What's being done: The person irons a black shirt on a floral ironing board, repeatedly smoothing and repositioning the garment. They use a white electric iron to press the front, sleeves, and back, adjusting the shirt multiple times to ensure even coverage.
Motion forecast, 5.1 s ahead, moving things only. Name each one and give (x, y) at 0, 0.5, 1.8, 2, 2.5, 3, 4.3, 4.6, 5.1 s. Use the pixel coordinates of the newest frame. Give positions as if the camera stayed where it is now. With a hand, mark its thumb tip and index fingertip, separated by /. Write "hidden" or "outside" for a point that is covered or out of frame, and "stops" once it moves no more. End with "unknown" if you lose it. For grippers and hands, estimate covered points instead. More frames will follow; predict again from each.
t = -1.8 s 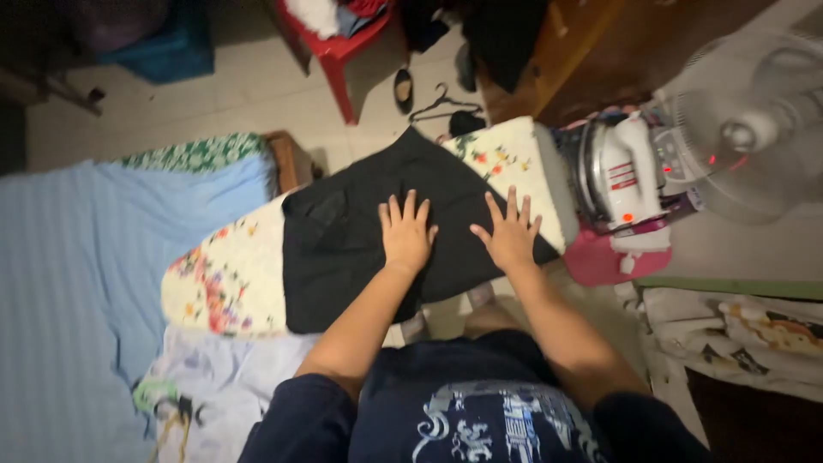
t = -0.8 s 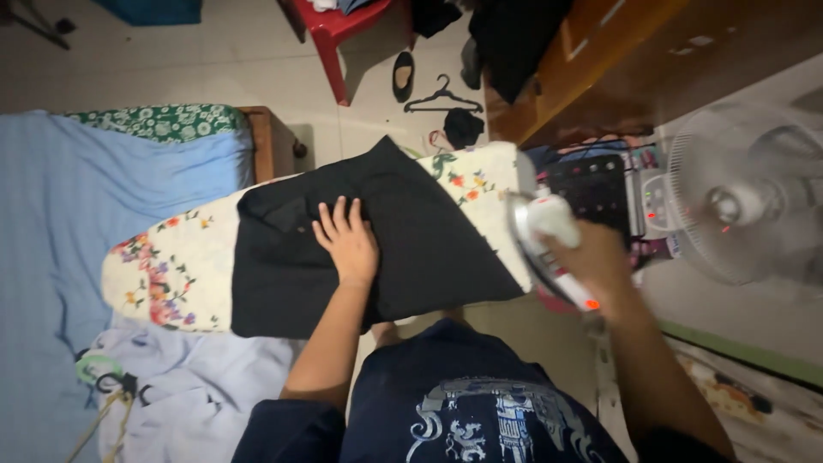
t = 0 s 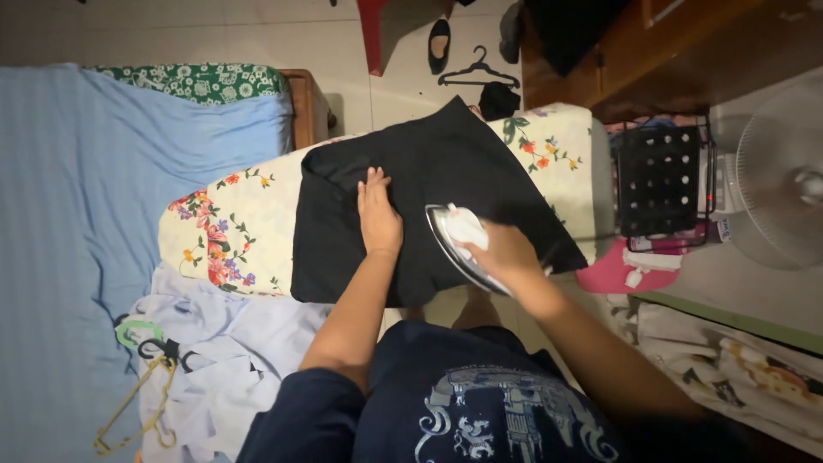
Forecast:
white electric iron: (468, 247) (448, 238) (458, 214) (485, 233) (496, 197) (476, 252) (546, 257) (567, 254) (642, 217)
left hand: (384, 200)/(388, 180) (381, 196)/(377, 177) (391, 202)/(393, 195) (394, 203)/(397, 196) (392, 205)/(397, 199) (393, 203)/(398, 203) (392, 203)/(398, 201) (396, 198)/(406, 197) (465, 191)/(475, 175)
right hand: (457, 242)/(472, 229) (439, 230)/(452, 221) (447, 195)/(464, 191) (479, 221)/(487, 226) (488, 181)/(507, 194) (473, 246)/(484, 244) (545, 236)/(561, 244) (569, 235)/(585, 239) (647, 194)/(662, 209)

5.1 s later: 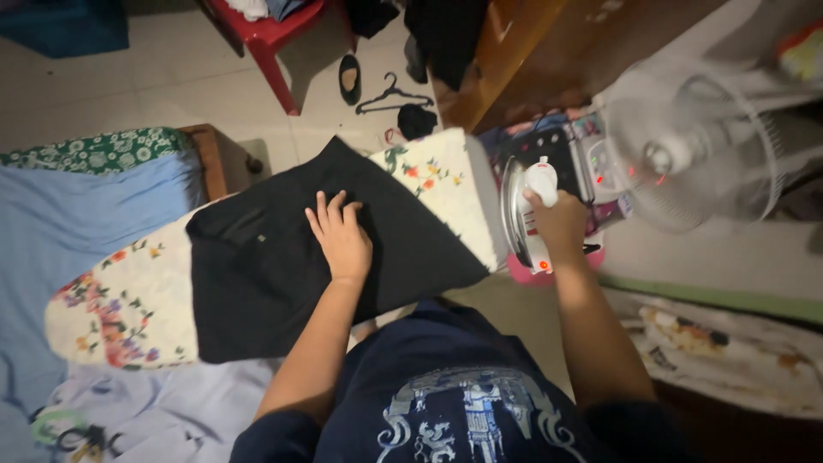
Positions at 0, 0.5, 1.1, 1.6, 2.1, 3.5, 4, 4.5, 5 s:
white electric iron: (530, 213) (539, 191) (518, 194) stops
black garment (trousers): (328, 251) (328, 251) (328, 251) (318, 238) (295, 252) (262, 224) (271, 150) (180, 169) (266, 244)
left hand: (353, 222)/(358, 205) (415, 242)/(398, 217) (263, 250)/(253, 234) (200, 250)/(185, 256) (189, 250)/(185, 245) outside outside outside (248, 373)/(261, 362)
right hand: (524, 192)/(544, 203) (534, 172)/(553, 173) (362, 279)/(355, 263) (252, 243)/(250, 226) (273, 218)/(274, 196) (322, 199)/(333, 168) (385, 31)/outside outside (349, 212)/(355, 212)

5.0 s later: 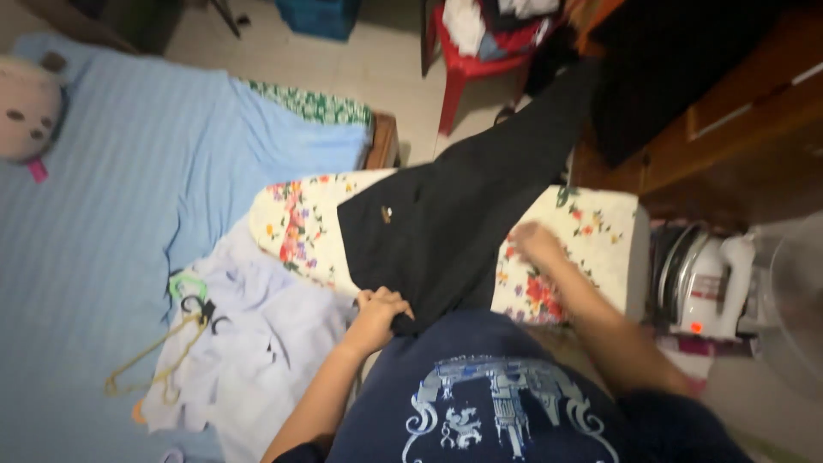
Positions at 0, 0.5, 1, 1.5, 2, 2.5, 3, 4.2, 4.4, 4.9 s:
white electric iron: (707, 283) (707, 283) (707, 283) (707, 283) (707, 283) (707, 283) (707, 283) (712, 309) (679, 303) (465, 268)
black garment (trousers): (444, 225) (435, 237) (418, 236) (423, 242) (442, 118) (449, 211) (449, 248) (440, 237) stops
left hand: (391, 326)/(409, 320) (387, 323)/(396, 318) (389, 341)/(405, 331) (436, 306)/(449, 308) (348, 83)/(365, 69) (377, 249)/(373, 244) (391, 320)/(368, 302) (440, 269)/(413, 247) (411, 273)/(389, 254) (378, 277)/(377, 262)
right hand: (516, 231)/(518, 233) (508, 240)/(505, 230) (485, 187)/(489, 223) (460, 196)/(461, 197) (548, 83)/(572, 67) (576, 215)/(584, 204) (554, 285)/(565, 258) (706, 281)/(739, 293) (668, 275)/(690, 277) (460, 254)/(478, 252)

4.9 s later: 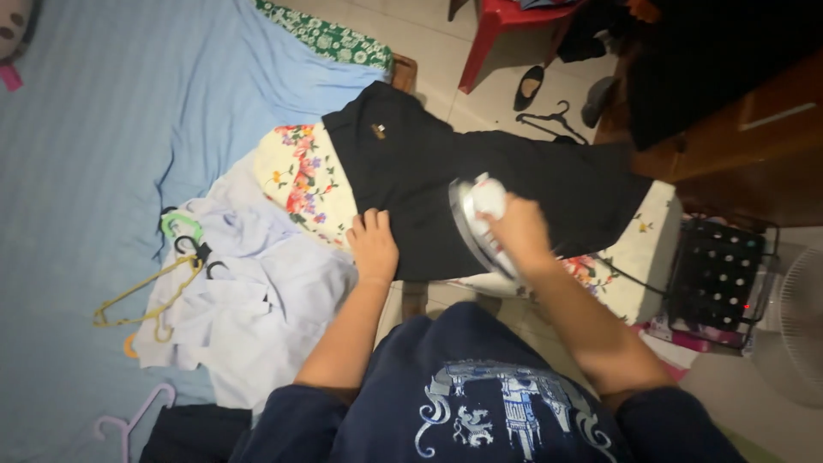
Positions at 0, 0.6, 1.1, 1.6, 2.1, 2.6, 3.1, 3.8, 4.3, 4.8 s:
white electric iron: (484, 229) (438, 221) (527, 210) (487, 222) (473, 226) (559, 214) (472, 229) (531, 234) (465, 195) (557, 229)
left hand: (384, 228)/(385, 212) (387, 225)/(384, 221) (384, 224)/(381, 222) (383, 221)/(378, 223) (383, 225)/(382, 220) (392, 220)/(380, 222) (390, 226)/(386, 221) (425, 241)/(422, 235) (415, 243)/(413, 245) (425, 264)/(433, 260)
right hand: (478, 213)/(497, 214) (433, 209)/(456, 204) (522, 199)/(545, 191) (481, 204)/(504, 207) (463, 220)/(477, 218) (550, 196)/(569, 197) (462, 220)/(480, 213) (523, 225)/(533, 215) (456, 185)/(472, 175) (551, 211)/(571, 215)

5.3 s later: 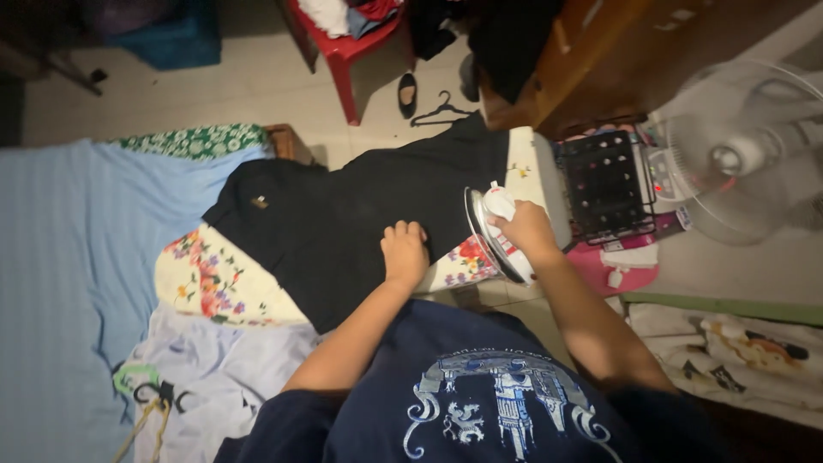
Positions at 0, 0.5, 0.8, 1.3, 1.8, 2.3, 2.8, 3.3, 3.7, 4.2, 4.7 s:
white electric iron: (496, 234) (613, 193) (613, 178) (588, 180) stops
black garment (trousers): (354, 221) (354, 221) (354, 221) (352, 233) (321, 217) (350, 209) (355, 233) (362, 231) (340, 234) (345, 240) (343, 241)
left hand: (417, 246)/(423, 237) (483, 228)/(476, 218) (475, 237)/(461, 223) (427, 228)/(426, 219) (313, 240)/(315, 232) (327, 285)/(330, 281) (377, 310)/(378, 307) (283, 274)/(251, 291) (185, 311)/(182, 321) (397, 287)/(387, 262) (384, 298)/(387, 292)
right hand: (489, 219)/(506, 213) (602, 179)/(607, 181) (596, 164)/(612, 165) (485, 206)/(489, 165) (456, 152)/(441, 138) (517, 88)/(499, 82) (453, 191)/(474, 173) (460, 213)/(472, 187) (462, 218)/(480, 183) (488, 227)/(505, 191) (525, 162)/(541, 129)

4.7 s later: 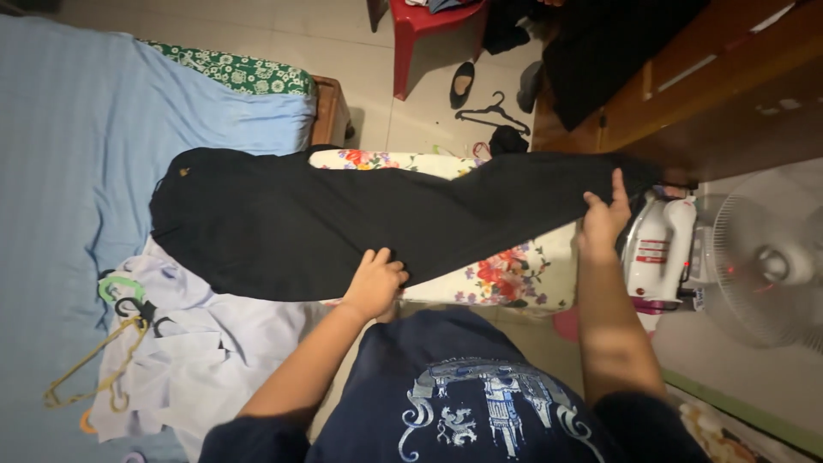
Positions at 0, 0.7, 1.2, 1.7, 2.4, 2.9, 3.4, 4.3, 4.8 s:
white electric iron: (658, 250) (658, 250) (658, 250) (658, 250) (635, 257) (501, 258) (364, 228) (350, 219) (386, 216)
black garment (trousers): (373, 219) (355, 225) (346, 222) (352, 219) (354, 210) stops
left hand: (398, 289)/(403, 284) (445, 230)/(444, 217) (457, 174)/(454, 162) (449, 267)/(451, 262) (455, 212)/(454, 183) (328, 255)/(324, 239) (308, 250)/(301, 248) (303, 254)/(300, 257) (296, 245)/(293, 236)
right hand: (579, 197)/(607, 168) (662, 263)/(673, 245) (547, 183)/(538, 173) (509, 241)/(496, 229) (641, 224)/(660, 233) (494, 243)/(521, 230) (360, 214)/(382, 208) (346, 200)/(369, 202) (384, 204)/(402, 202)

